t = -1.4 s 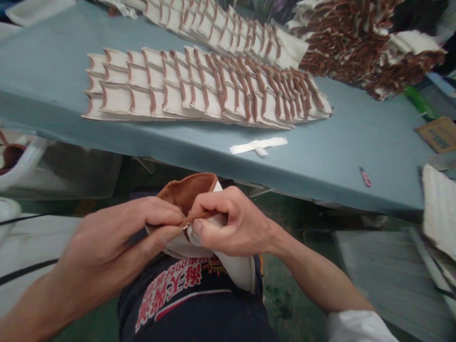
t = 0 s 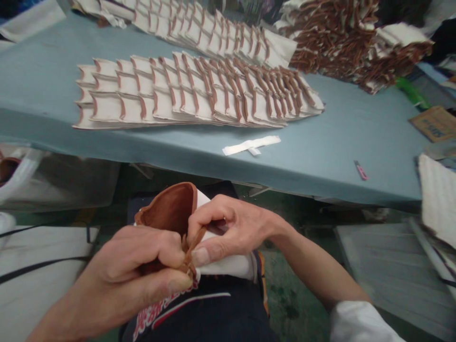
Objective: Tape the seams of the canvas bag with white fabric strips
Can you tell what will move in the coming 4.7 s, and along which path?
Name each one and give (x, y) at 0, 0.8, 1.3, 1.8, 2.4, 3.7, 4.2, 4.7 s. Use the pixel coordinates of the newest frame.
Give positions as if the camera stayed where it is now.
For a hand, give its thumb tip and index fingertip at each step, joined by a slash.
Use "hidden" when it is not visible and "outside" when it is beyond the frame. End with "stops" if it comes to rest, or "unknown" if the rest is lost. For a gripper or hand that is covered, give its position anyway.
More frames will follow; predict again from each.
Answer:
white canvas bag with brown lining: (189, 226) (190, 224) (201, 253) (202, 242) (198, 248) (205, 244) (203, 247) (200, 252)
left hand: (188, 265)/(173, 287) (191, 262)/(166, 265) unknown
right hand: (189, 286)/(195, 262) (192, 230)/(205, 235) (205, 197)/(216, 220) (201, 246)/(215, 234) (187, 236)/(203, 227) (202, 231)/(206, 229) (206, 232)/(209, 233) (186, 239)/(199, 234)

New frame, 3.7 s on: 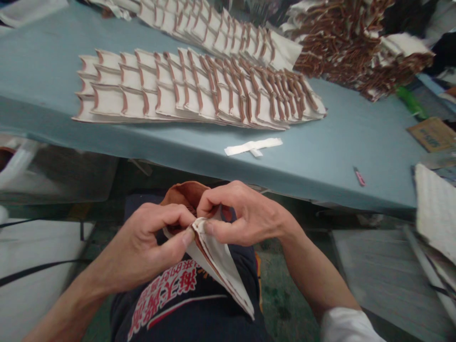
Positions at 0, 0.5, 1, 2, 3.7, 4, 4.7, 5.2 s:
white canvas bag with brown lining: (205, 245) (203, 247) (201, 253) (204, 253) (178, 199) (199, 229) (202, 243) (206, 236)
left hand: (196, 225)/(197, 248) (189, 234)/(198, 251) (187, 235)/(180, 258) (181, 228)/(185, 243) unknown
right hand: (203, 232)/(207, 229) (206, 233)/(209, 234) (187, 239)/(199, 234) (193, 228)/(198, 229) (195, 231)/(194, 220) (202, 228)/(215, 221) (202, 231)/(208, 232) (192, 216)/(224, 222)

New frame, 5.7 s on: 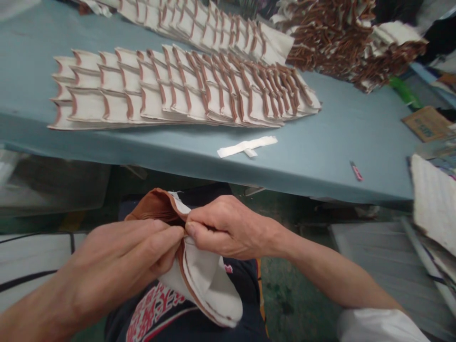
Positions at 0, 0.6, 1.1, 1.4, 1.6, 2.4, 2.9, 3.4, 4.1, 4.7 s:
white canvas bag with brown lining: (194, 258) (191, 263) (190, 259) (193, 253) (195, 248) (192, 208) (185, 209) (205, 214) (210, 202) (216, 190)
left hand: (173, 241)/(182, 248) (172, 246)/(183, 246) (173, 231)/(165, 259) unknown
right hand: (191, 231)/(212, 235) (181, 233)/(208, 243) (198, 232)/(201, 247) (193, 225)/(211, 241) (188, 214)/(208, 223) (184, 218)/(203, 210) (195, 214)/(204, 216) (229, 187)/(226, 185) (220, 156)/(224, 156) (225, 153)/(223, 159)

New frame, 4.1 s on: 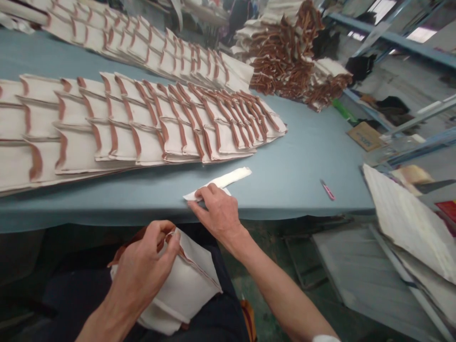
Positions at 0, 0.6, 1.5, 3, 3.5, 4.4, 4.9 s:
white canvas bag with brown lining: (178, 280) (186, 261) (186, 261) (177, 268) (178, 270) (182, 261) (184, 258)
single white fabric strip: hidden hidden hidden (211, 184) (214, 183) (249, 165) (255, 165)
bundle of white fabric strips: (219, 181) (214, 184) (212, 184) (203, 190) (202, 190) (202, 188) (206, 186)
left hand: (175, 233)/(172, 229) (192, 201)/(189, 194) (184, 205)/(181, 208) (179, 217)/(181, 202) (179, 220)/(184, 198) (177, 215)/(176, 198) (176, 214)/(173, 199)
right hand: (191, 201)/(196, 200) (196, 200)/(194, 207) (193, 201)/(192, 205) (199, 193)/(203, 200) (209, 187)/(211, 193) (275, 148)/(269, 151) (278, 145)/(274, 148)

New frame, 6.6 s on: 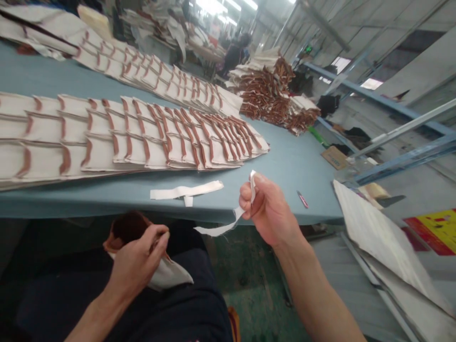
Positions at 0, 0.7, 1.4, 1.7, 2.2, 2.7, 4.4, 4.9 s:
white canvas bag with brown lining: (157, 264) (152, 313) outside outside outside outside outside outside
single white fabric strip: (232, 220) (200, 287) (176, 337) outside (141, 326) (141, 312) outside outside
left hand: (164, 234)/(167, 233) (188, 293)/(183, 260) outside outside (133, 325)/(150, 339) (51, 332)/outside unknown
right hand: (249, 172)/(250, 187) (221, 208)/(234, 223) (201, 248)/(199, 257) (198, 271)/(205, 282) outside/(132, 325) (140, 306)/(147, 308) outside outside

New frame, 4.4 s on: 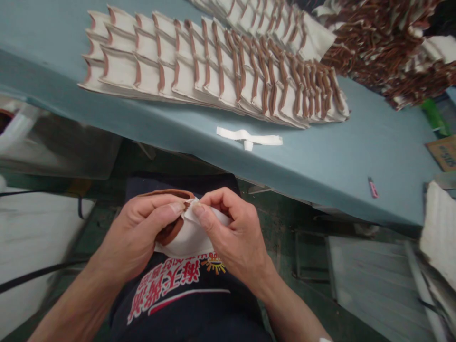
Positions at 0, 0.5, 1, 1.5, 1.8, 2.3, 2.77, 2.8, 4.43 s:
white canvas bag with brown lining: (182, 228) (184, 223) (190, 217) (191, 216) (192, 214) (197, 221) (201, 222) (202, 222) (205, 229)
single white fabric strip: (195, 211) (197, 205) (200, 201) (204, 202) (205, 216) (207, 229) (220, 242) (221, 244) (227, 272)
small pointed metal tool: hidden hidden (189, 202) (192, 202) (196, 208) (194, 199) (203, 202) (204, 203) hidden
right hand: (194, 204)/(196, 214) (196, 200)/(196, 209) (197, 202)/(198, 211) (195, 202)/(203, 212) (193, 210)/(205, 217) (187, 207)/(212, 212) (232, 182)/(233, 186) (230, 189)/(230, 187) (216, 229)/(218, 232)

